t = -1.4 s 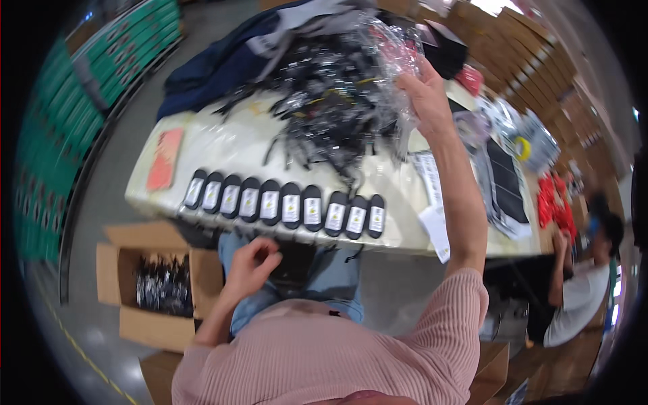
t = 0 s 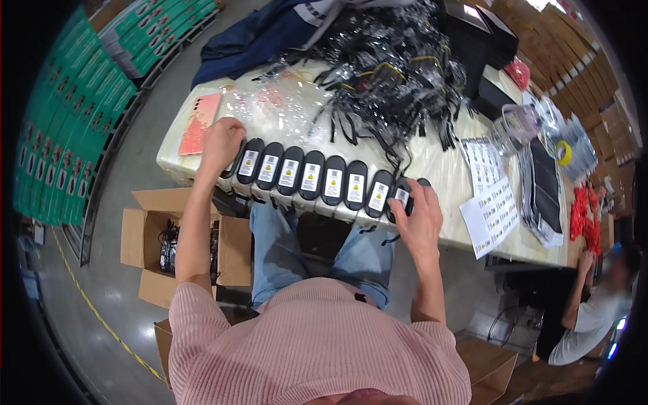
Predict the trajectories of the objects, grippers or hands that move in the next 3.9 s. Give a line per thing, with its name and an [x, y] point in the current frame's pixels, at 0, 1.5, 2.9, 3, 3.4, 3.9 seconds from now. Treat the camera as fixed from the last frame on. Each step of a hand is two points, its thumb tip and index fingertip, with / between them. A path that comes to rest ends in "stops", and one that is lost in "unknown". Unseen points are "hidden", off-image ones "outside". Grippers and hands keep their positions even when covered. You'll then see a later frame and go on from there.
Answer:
black oval remote with label: [420, 198] [383, 197] [366, 190] [356, 192] [308, 227] [325, 212]
clear bag with red logo: hidden [302, 166] [322, 205] [320, 201] [285, 142] [299, 159]
left hand: [243, 130]/[239, 126] [258, 153]/[262, 160] [289, 210]/[286, 202] [292, 208]/[287, 201] [280, 181]/[286, 177] [303, 206]/[305, 198]
right hand: [398, 203]/[412, 183] [375, 202]/[370, 183] [362, 194]/[355, 181] [351, 198]/[347, 183] [311, 233]/[314, 216] [325, 220]/[328, 197]

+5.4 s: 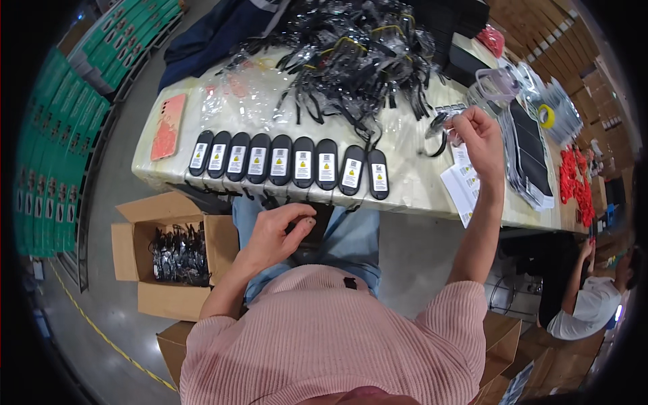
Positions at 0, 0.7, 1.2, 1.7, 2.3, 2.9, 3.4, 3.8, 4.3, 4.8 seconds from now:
black oval remote with label: [446, 119] [427, 133] stops
black oval remote with label: [379, 174] [379, 174] [394, 161] [317, 163] [312, 168] [301, 193] [303, 188] [307, 191] [297, 183] [431, 156]
clear bag with red logo: [446, 119] [425, 128] stops
clear bag with red logo: hidden hidden [200, 71] [311, 180] [309, 172] [288, 133] [275, 146] [289, 157] [285, 168] [431, 154]
left hand: [310, 222]/[312, 211] [212, 122]/[197, 111] [199, 116]/[199, 108] [293, 196]/[294, 184] [278, 186]/[279, 183] [275, 173]/[279, 165] [290, 195]/[286, 175] [297, 200]/[292, 181] [306, 211]/[306, 200] [322, 216]/[323, 208]
right hand: [452, 125]/[453, 133] [389, 174]/[398, 161] [398, 162]/[405, 155] [326, 160]/[316, 154] [316, 168]/[315, 160] [304, 198]/[311, 190] [307, 191]/[312, 186] [308, 191]/[310, 185] [319, 195]/[318, 178] [431, 150]/[430, 145]

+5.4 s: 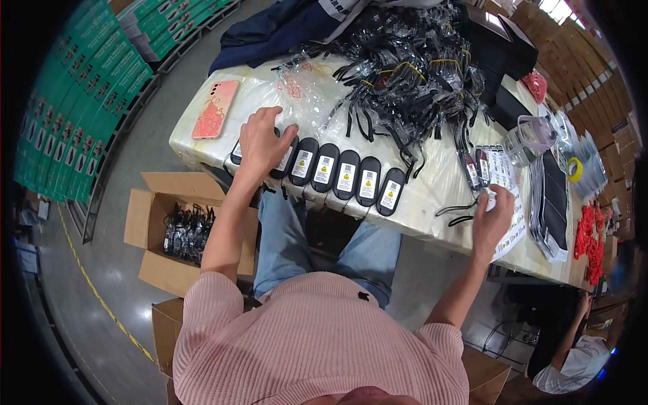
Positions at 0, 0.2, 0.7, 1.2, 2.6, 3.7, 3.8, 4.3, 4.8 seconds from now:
black oval remote with label: [391, 191] [391, 191] [393, 190] [379, 188] [348, 204] [353, 203] [353, 201] [356, 192] [338, 174]
clear bag with red logo: hidden hidden hidden [335, 174] [352, 141] [306, 156] [316, 156] [337, 158] [333, 161]
left hand: [289, 122]/[278, 109] [288, 125]/[278, 114] [287, 110]/[281, 107] [310, 162]/[311, 162] [324, 184]/[326, 175] [340, 204]/[340, 176] [339, 203]/[339, 174] [345, 211]/[344, 188] [345, 213]/[343, 203]
right hand: [489, 192]/[493, 187] [413, 192]/[424, 178] [388, 193]/[406, 172] [379, 187]/[368, 179] [339, 206]/[351, 199] [346, 210]/[353, 182] [347, 204]/[357, 179] [360, 195]/[369, 172] [349, 203]/[348, 181]

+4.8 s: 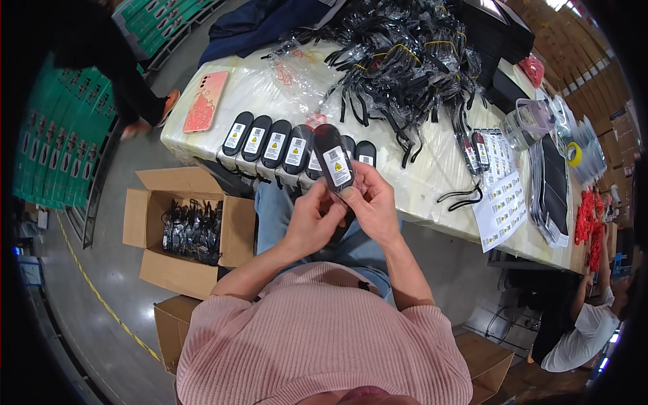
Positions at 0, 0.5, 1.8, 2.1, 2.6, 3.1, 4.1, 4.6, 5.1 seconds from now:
black oval remote with label: [333, 160] [402, 168] [462, 149] stops
black oval remote with label: [366, 158] [366, 158] [365, 164] [375, 154] [335, 158] [325, 153] [325, 177] [321, 181] [269, 224]
clear bag with red logo: [328, 147] [398, 166] [458, 146] stops
clear bag with red logo: hidden hidden [287, 81] [270, 97] [295, 177] [289, 174] [307, 172] [305, 167] [236, 161]
left hand: [341, 200]/[339, 189] [341, 216]/[345, 197] [278, 106]/[275, 94] [248, 120]/[251, 108] [280, 179]/[287, 165] [263, 176]/[268, 164] [299, 197]/[302, 188] [291, 185]/[284, 176] [235, 192]/[242, 195]
right hand: [345, 189]/[344, 167] [435, 169]/[429, 182] [356, 177]/[371, 146] [378, 167]/[390, 144] [350, 166]/[343, 155] [346, 162]/[346, 152] [346, 167]/[347, 155] [344, 171]/[345, 158] [302, 206]/[303, 195]

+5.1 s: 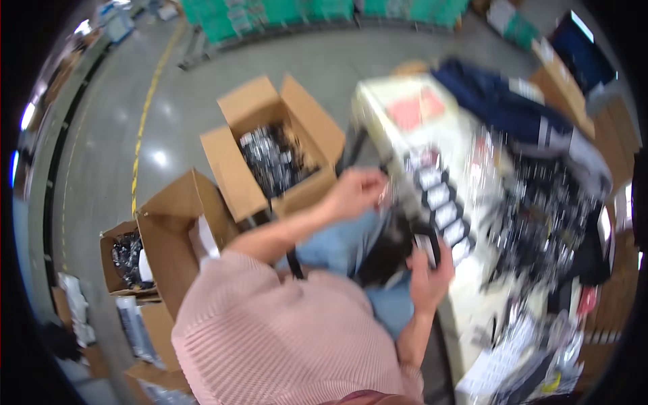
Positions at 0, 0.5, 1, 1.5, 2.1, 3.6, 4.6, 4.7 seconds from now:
black oval remote with label: [426, 246] [391, 241] [409, 232] [423, 233] [429, 233] [515, 309] stops
black oval remote with label: [461, 249] [461, 249] [461, 249] [461, 249] [461, 249] [461, 249] [477, 248] [477, 249]
clear bag with red logo: [410, 172] [438, 178] [431, 189] [433, 198] [431, 217] [514, 305] stops
clear bag with red logo: hidden hidden hidden hidden hidden hidden [489, 161] [488, 174]
left hand: [386, 189]/[387, 196] [401, 191]/[405, 189] [401, 206]/[408, 196] [405, 233]/[414, 223] [411, 263]/[413, 260] [469, 204]/[484, 193] [461, 173]/[471, 163] [454, 180]/[461, 170]
right hand: [421, 249]/[426, 242] [390, 244]/[400, 235] [405, 239]/[404, 235] [417, 239]/[427, 226] [428, 264]/[444, 248] [531, 344]/[540, 336] [466, 258]/[480, 251] [466, 256]/[476, 249]

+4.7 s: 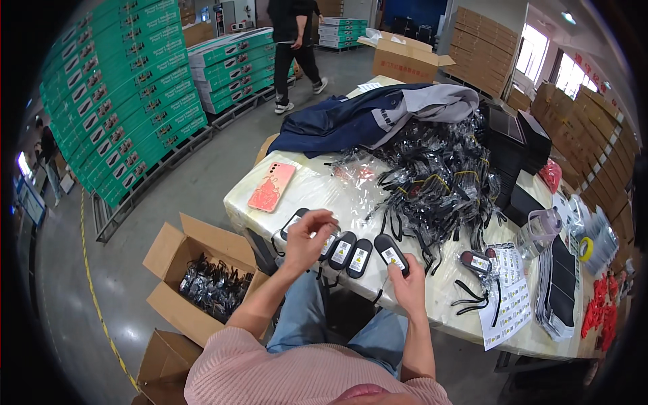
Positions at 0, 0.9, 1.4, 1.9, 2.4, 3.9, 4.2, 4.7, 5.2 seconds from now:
black oval remote with label: [391, 256] [384, 258] [393, 255] [402, 250] [403, 256] [353, 271] [363, 263] [362, 259] [380, 268]
clear bag with red logo: [352, 197] [381, 249] [366, 261] [353, 255] [350, 227] [350, 208] [342, 208] [358, 230] [372, 263]
left hand: [328, 224]/[328, 213] [357, 268]/[359, 265] [346, 266]/[351, 258] [341, 262]/[342, 258] [324, 244]/[341, 250] [336, 234]/[340, 232] [343, 246]/[346, 237] [352, 268]/[353, 253] [377, 299]/[381, 290]
right hand: [390, 267]/[395, 255] [383, 264]/[382, 262] [392, 264]/[390, 258] [401, 258]/[397, 259] [400, 263]/[397, 258] [360, 276]/[367, 264] [361, 275]/[366, 268] [365, 274]/[366, 259] [390, 282]/[393, 278]

